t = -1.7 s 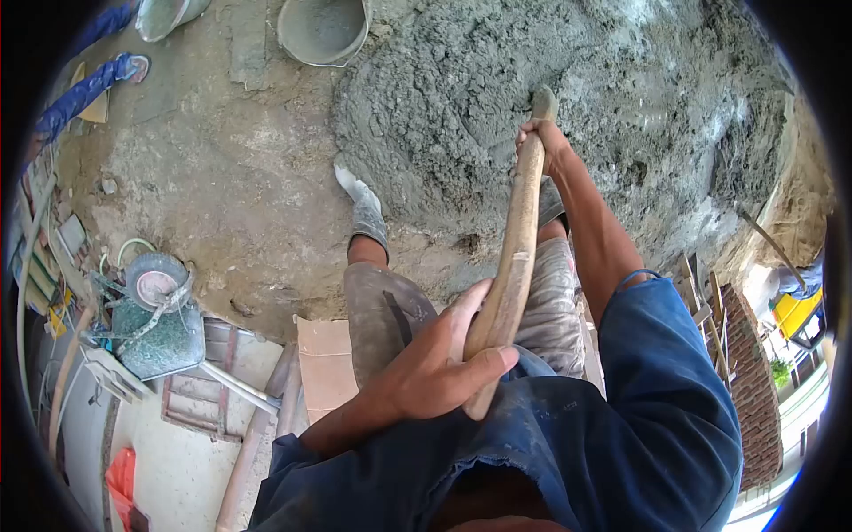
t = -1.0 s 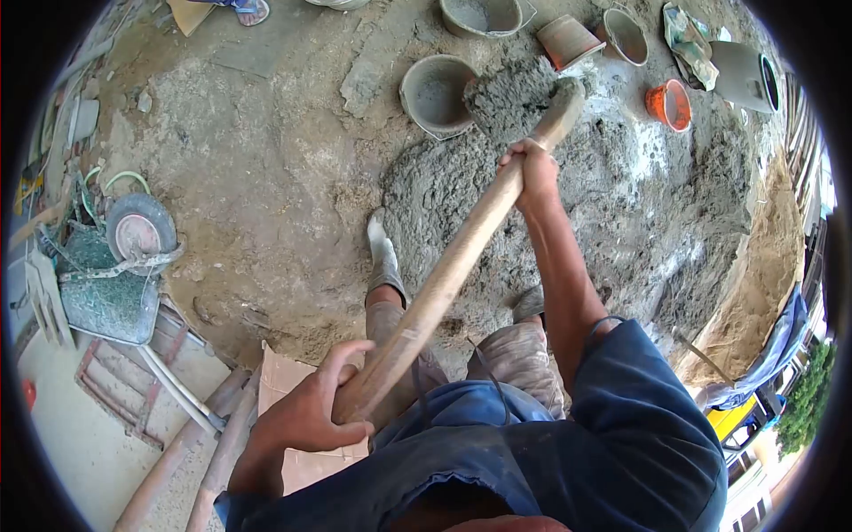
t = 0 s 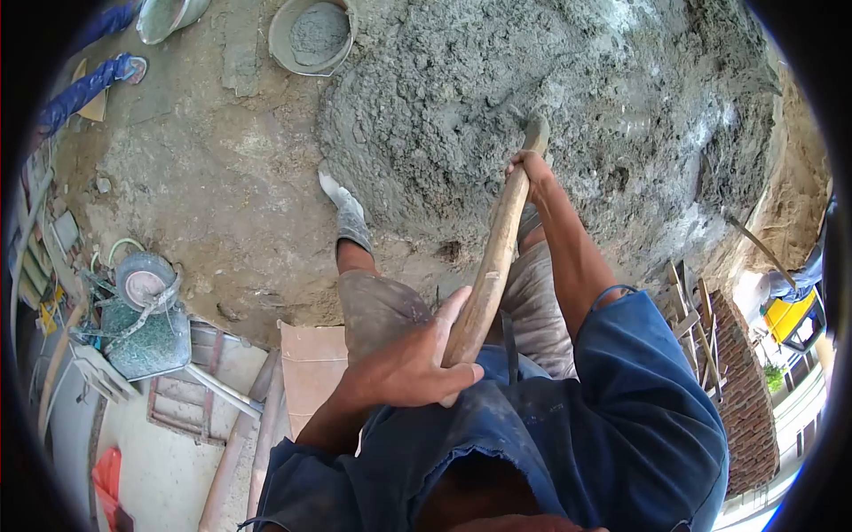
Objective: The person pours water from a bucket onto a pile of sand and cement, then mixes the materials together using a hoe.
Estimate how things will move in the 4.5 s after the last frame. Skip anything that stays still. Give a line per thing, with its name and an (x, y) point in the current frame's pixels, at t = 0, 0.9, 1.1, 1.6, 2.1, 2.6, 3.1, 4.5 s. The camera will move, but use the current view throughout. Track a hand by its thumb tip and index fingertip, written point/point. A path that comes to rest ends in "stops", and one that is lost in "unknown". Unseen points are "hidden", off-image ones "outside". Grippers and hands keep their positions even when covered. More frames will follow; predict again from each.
wooden-handled hoe: (507, 219) (321, 133) (398, 133) (515, 183) (492, 177) (564, 154) outside (553, 175)
left hand: (470, 359)/(457, 291) (248, 305)/(244, 288) (307, 282)/(304, 262) (398, 372)/(396, 353) (408, 319)/(400, 289) (295, 456)/(533, 154) unknown
right hand: (511, 151)/(510, 154) (269, 150)/(275, 147) (407, 83)/(408, 85) (506, 160)/(506, 162) (501, 140)/(501, 144) (518, 90)/(519, 94) unknown

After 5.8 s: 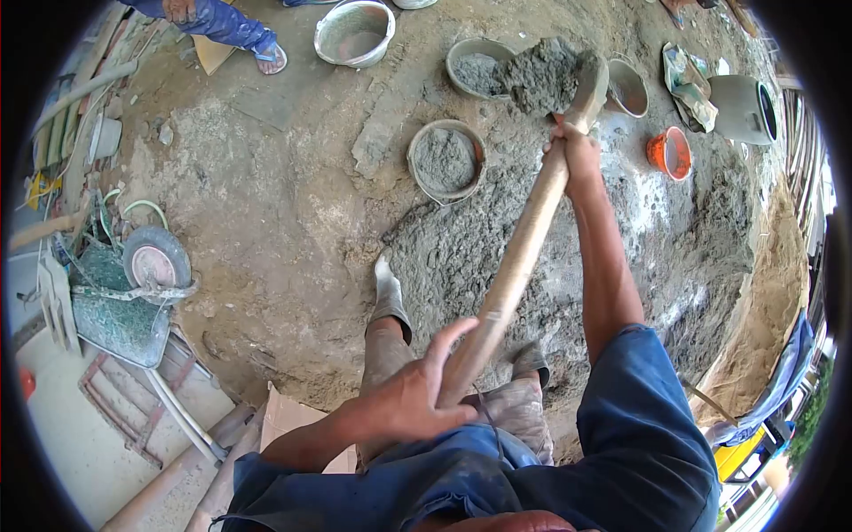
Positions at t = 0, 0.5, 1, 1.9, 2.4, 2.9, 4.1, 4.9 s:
wooden-handled hoe: (539, 213) (563, 190) (610, 326) (621, 363) (617, 371) (599, 357) (584, 288) (579, 246)
left hand: (476, 404)/(462, 316) (404, 338)/(402, 318) (578, 387)/(568, 382) (368, 391)/(364, 388) (401, 378)/(401, 370) (605, 398)/(593, 378) (514, 362)/(511, 349) (543, 292)/(540, 282)
right hand: (556, 127)/(554, 130) (546, 185)/(548, 183) (576, 326)/(576, 326) (621, 361)/(614, 359) (612, 376)/(607, 373) (587, 358)/(585, 358) (569, 287)/(572, 289) (587, 218)/(586, 222)

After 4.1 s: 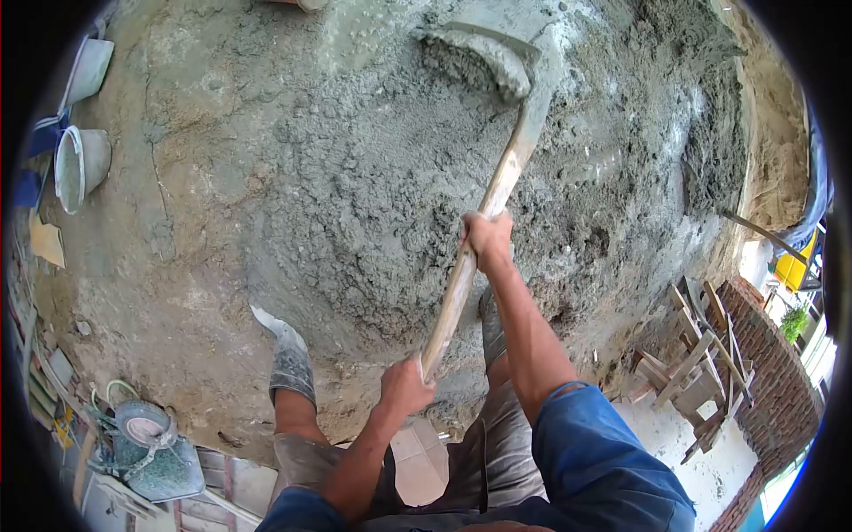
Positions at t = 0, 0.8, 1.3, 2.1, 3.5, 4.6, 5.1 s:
wooden-handled hoe: (495, 199) (431, 144) (468, 290) (479, 306) (470, 349) (369, 363) (570, 348)
left hand: (431, 379)/(420, 359) (403, 268)/(395, 249) (440, 475)/(427, 460) (381, 463)/(372, 444) (370, 446)/(370, 419) (334, 520)/(331, 503) (454, 414)/(460, 390)
right hand: (467, 212)/(476, 212) (427, 85)/(431, 91) (441, 349)/(453, 335) (458, 296)/(455, 301) (488, 299)/(497, 300) (370, 302)/(370, 306) (610, 297)/(609, 299)

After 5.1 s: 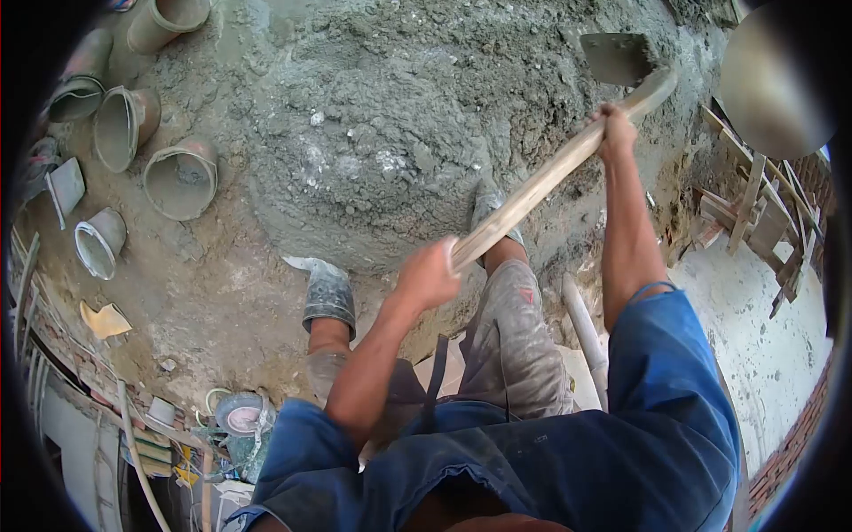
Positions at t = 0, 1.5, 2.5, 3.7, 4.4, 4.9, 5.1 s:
wooden-handled hoe: (566, 162) (353, 181) (415, 239) (347, 190) (479, 203) (390, 296) (384, 292)
left hand: (453, 270)/(454, 243) (373, 332)/(369, 313) (452, 447)/(447, 431) (384, 356)/(380, 337) (408, 377)/(406, 353) (297, 417)/(295, 408) (350, 460)/(348, 451)
right hand: (599, 100)/(600, 103) (340, 79)/(345, 78) (388, 224)/(393, 218) (313, 124)/(317, 124) (488, 134)/(492, 132) (338, 315)/(345, 309) (348, 304)/(353, 301)

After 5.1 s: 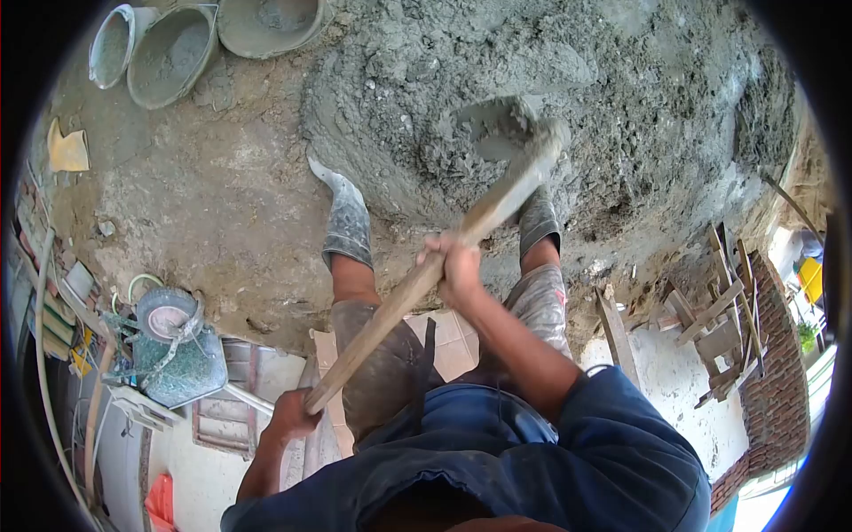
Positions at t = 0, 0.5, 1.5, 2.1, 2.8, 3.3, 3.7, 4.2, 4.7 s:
wooden-handled hoe: (459, 239) (516, 139) (518, 182) (565, 202) (456, 189) (454, 213) (507, 222) (568, 236) (459, 191)
left hand: (317, 413)/(318, 402) (431, 301)/(426, 280) (494, 363)/(491, 362) (610, 383)/(607, 375) (323, 299)/(328, 275) (363, 419)/(362, 401) unknown
right hand: (431, 235)/(436, 234) (527, 76)/(529, 80) (493, 189)/(503, 185) (534, 152)/(539, 151) (490, 146)/(501, 148) (454, 168)/(461, 174) unknown

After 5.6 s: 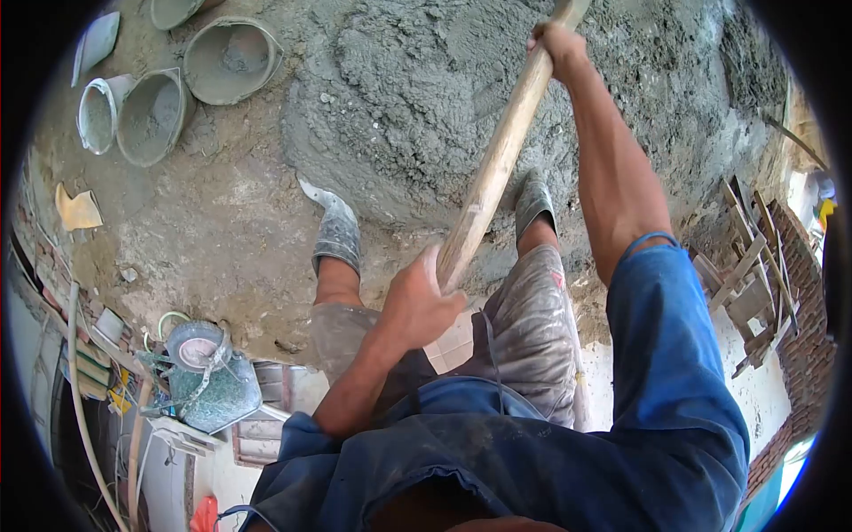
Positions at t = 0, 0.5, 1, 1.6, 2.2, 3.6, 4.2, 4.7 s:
wooden-handled hoe: (523, 106) (467, 261) (196, 396) (254, 151) (362, 272) (409, 242) (394, 232) (439, 241)
left hand: (455, 282)/(443, 249) outside/(351, 419) outside/(177, 496) (297, 303)/(286, 287) (249, 484)/(240, 381) (387, 425)/(377, 405) (347, 407)/(346, 383) (283, 180)/(296, 163)
right hand: (534, 27)/(534, 30) (463, 117)/(464, 123) (214, 95)/(231, 84) (213, 194)/(215, 181) (420, 123)/(421, 126) (403, 182)/(407, 183) (414, 166)/(433, 167) (301, 34)/(303, 29)

